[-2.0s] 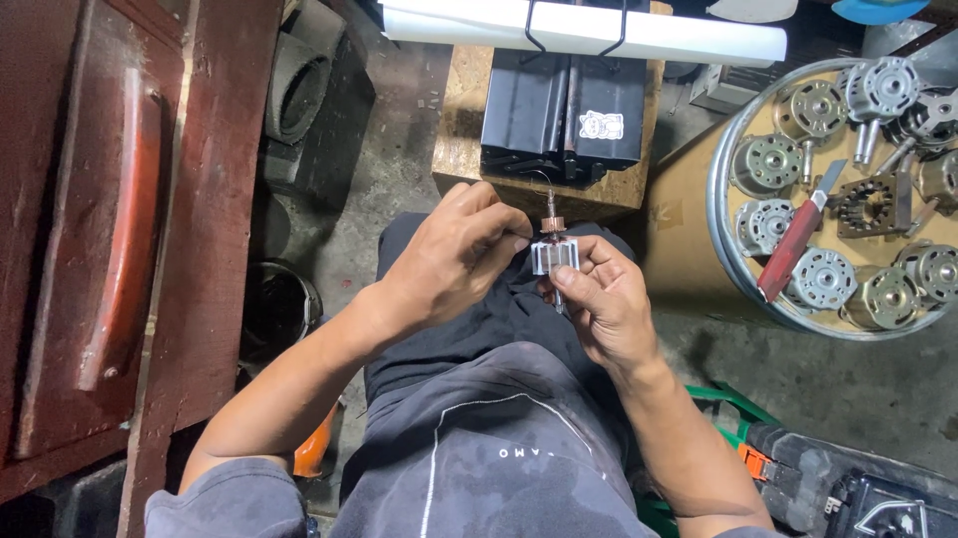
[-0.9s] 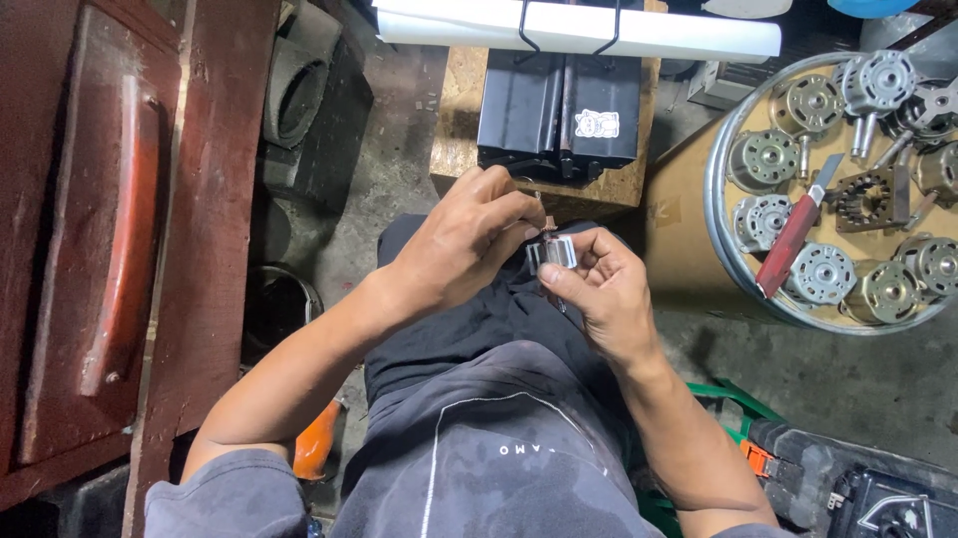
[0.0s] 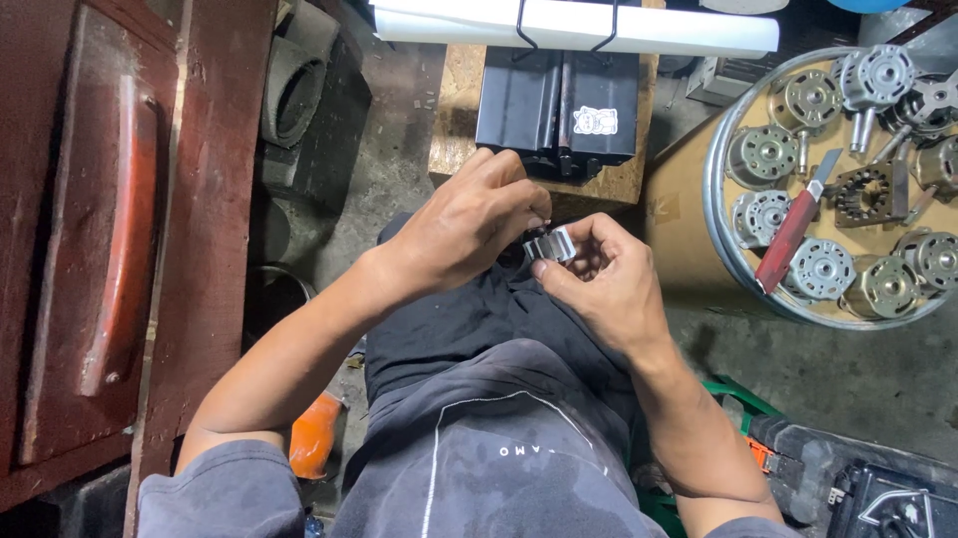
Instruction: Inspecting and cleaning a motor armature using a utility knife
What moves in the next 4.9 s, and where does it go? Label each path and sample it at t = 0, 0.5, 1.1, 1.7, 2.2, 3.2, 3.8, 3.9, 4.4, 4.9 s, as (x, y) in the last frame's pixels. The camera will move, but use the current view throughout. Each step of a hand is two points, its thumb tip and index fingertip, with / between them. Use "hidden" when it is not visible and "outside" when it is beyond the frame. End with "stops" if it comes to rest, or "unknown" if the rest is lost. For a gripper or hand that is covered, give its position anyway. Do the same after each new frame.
motor armature with copper wire: (549, 247) (547, 245) (549, 244) (551, 243) (549, 242) (555, 209) (529, 234) (529, 237) (516, 253) (519, 265)
left hand: (535, 215)/(538, 218) (545, 219)/(544, 216) (540, 208)/(538, 209) (524, 209)/(529, 212) (521, 224)/(523, 225) (548, 362)/(564, 313) (523, 240)/(521, 191) (521, 243)/(520, 196) (520, 255)/(510, 213) (506, 252)/(523, 227)
right hand: (539, 269)/(557, 243) (537, 266)/(552, 241) (535, 266)/(556, 239) (537, 263)/(558, 240) (531, 263)/(559, 237) (542, 236)/(565, 194) (520, 260)/(531, 217) (522, 263)/(531, 218) (550, 265)/(544, 232) (551, 251)/(532, 242)

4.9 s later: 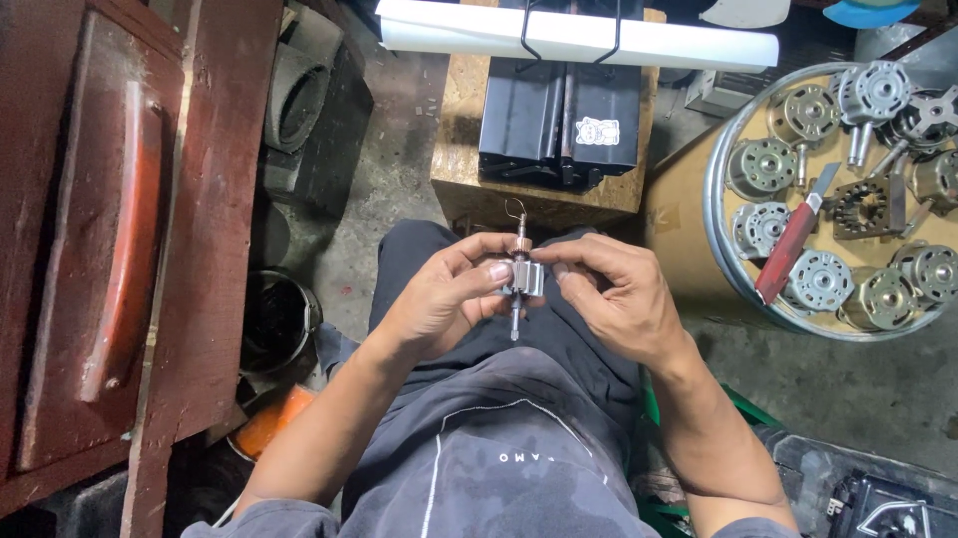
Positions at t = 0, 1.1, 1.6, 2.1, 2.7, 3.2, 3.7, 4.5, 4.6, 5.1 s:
motor armature with copper wire: (521, 278) (519, 289) stops
left hand: (508, 266)/(525, 240) (504, 273)/(515, 256) (509, 282)/(519, 262) (509, 285)/(499, 266) (514, 291)/(508, 270) (509, 279)/(521, 255) (533, 312)/(526, 272) (533, 293)/(530, 266) (535, 298)/(530, 273) (540, 282)/(540, 280)
right hand: (553, 265)/(534, 256) (558, 272)/(544, 265) (556, 271)/(546, 266) (542, 280)/(535, 277) (538, 260)/(531, 257) (548, 264)/(542, 264) (559, 263)/(557, 263) (580, 259)/(579, 254) (578, 260)/(577, 255) (590, 263)/(588, 256)

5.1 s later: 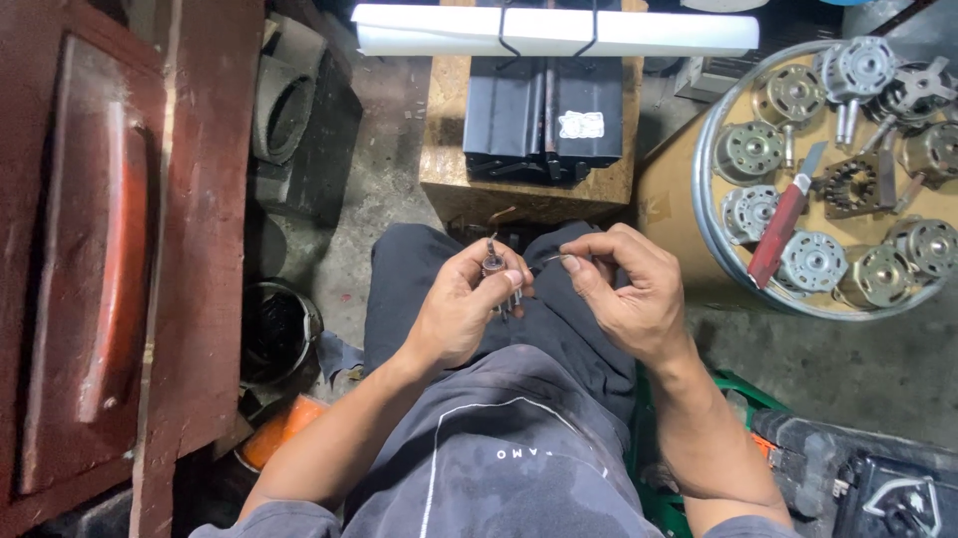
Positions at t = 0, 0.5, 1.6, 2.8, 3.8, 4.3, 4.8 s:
motor armature with copper wire: (501, 288) (536, 266) (529, 259) (503, 274) stops
red utility knife: (781, 226) (781, 226) (681, 283) (555, 313) (565, 312) stops
left hand: (521, 277)/(521, 274) (556, 243)/(554, 244) (546, 245)/(544, 248) (519, 260)/(517, 259) (518, 269)/(517, 264) stops
right hand: (567, 254)/(565, 247) (679, 201)/(688, 187) (673, 261)/(648, 231) (543, 292)/(527, 258) (551, 287)/(527, 264) stops

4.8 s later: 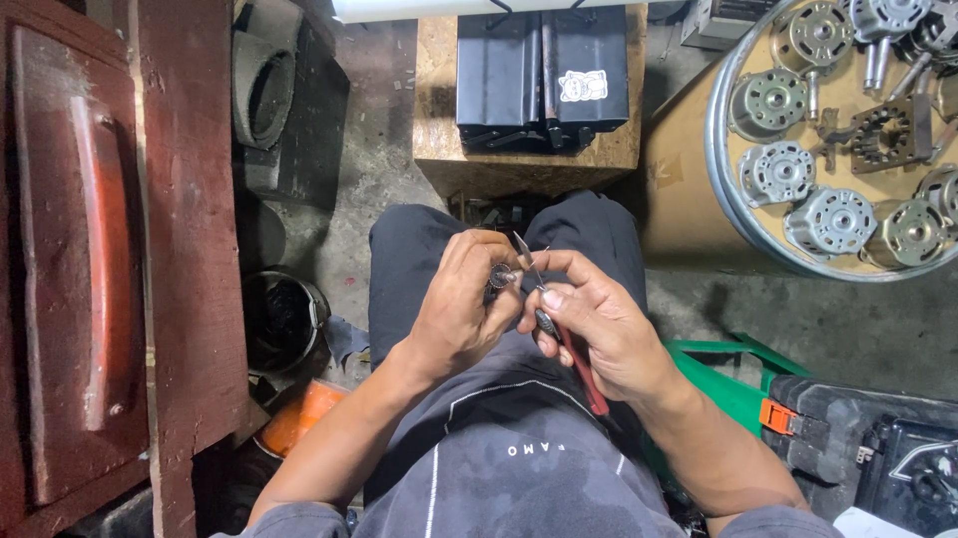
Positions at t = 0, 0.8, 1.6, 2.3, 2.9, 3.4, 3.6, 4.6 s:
motor armature with copper wire: (501, 284) (503, 283) (487, 274) (496, 299) (495, 304) (496, 305) (494, 306) (508, 280)
red utility knife: (567, 335) (569, 334) (567, 329) (545, 301) (546, 302) (546, 303) (548, 304) (572, 342)
right hand: (548, 295)/(527, 265) (552, 293)/(530, 266) (556, 302)/(532, 262) (535, 311)/(515, 267) (537, 313)/(520, 274) (534, 316)/(518, 274) (541, 313)/(521, 275) (551, 289)/(529, 267)

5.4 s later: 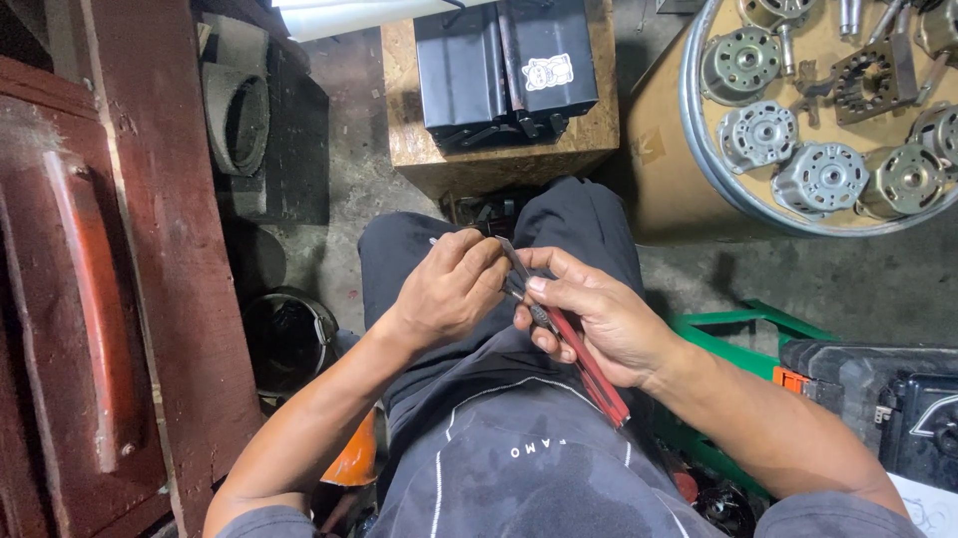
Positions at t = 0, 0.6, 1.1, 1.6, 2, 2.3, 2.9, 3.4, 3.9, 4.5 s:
motor armature with copper wire: (495, 279) (495, 280) (494, 280) (495, 280) (496, 280) (496, 280) (496, 280) (474, 279) (477, 287) (470, 296)
red utility knife: (566, 332) (566, 330) (564, 331) (566, 332) (566, 332) (565, 335) (566, 333) (566, 329) (551, 305) (681, 174)
left hand: (500, 275)/(506, 260) (501, 277)/(505, 261) (499, 282)/(501, 259) (500, 277)/(502, 259) (500, 276)/(502, 259) (500, 274)/(502, 256) (498, 275)/(501, 259) (487, 261)/(485, 254) (484, 259)/(487, 257) (476, 265)/(480, 263)
right hand: (533, 289)/(511, 264) (532, 285)/(513, 265) (530, 287)/(511, 265) (530, 287)/(513, 261) (529, 289)/(513, 260) (529, 292)/(510, 262) (529, 288)/(511, 260) (546, 288)/(517, 272) (557, 302)/(534, 276) (670, 182)/(671, 152)

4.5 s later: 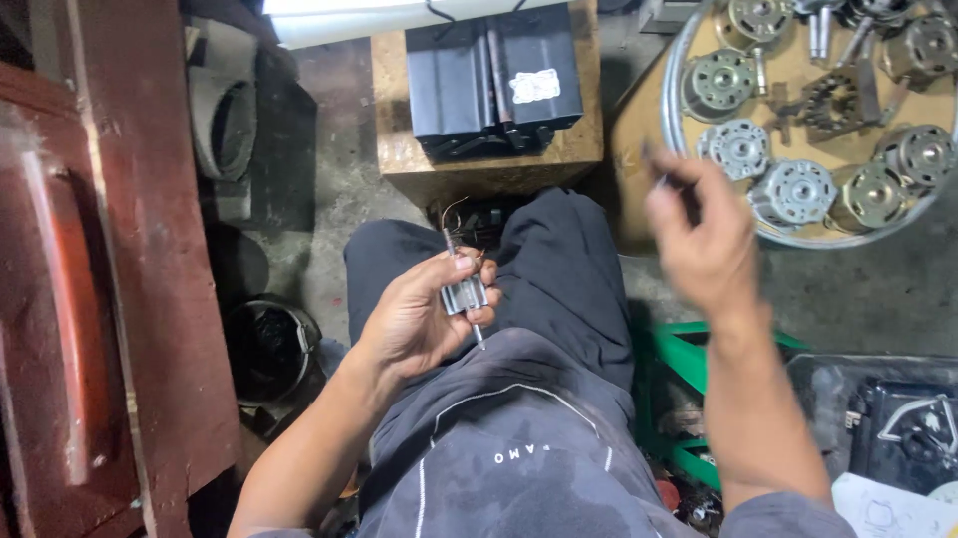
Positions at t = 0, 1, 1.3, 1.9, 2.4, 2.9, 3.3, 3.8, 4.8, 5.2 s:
motor armature with copper wire: (464, 293) (518, 296) (503, 312) (484, 310) (479, 307) (489, 293) (498, 281) stops
red utility knife: (671, 182) (803, 158) stops
left hand: (472, 263)/(475, 262) (535, 270)/(536, 269) (519, 286)/(523, 288) (495, 318)/(494, 268) (465, 301)/(500, 261) (475, 293)/(506, 250) (482, 281)/(507, 248) (489, 281)/(498, 245) (477, 286)/(500, 251) (473, 289)/(501, 250)
right hand: (659, 190)/(661, 162) (555, 272)/(540, 246) (535, 277)/(528, 277) (512, 282)/(504, 284) (505, 280)/(500, 277) (506, 266)/(499, 264) (516, 254)/(509, 255) stops

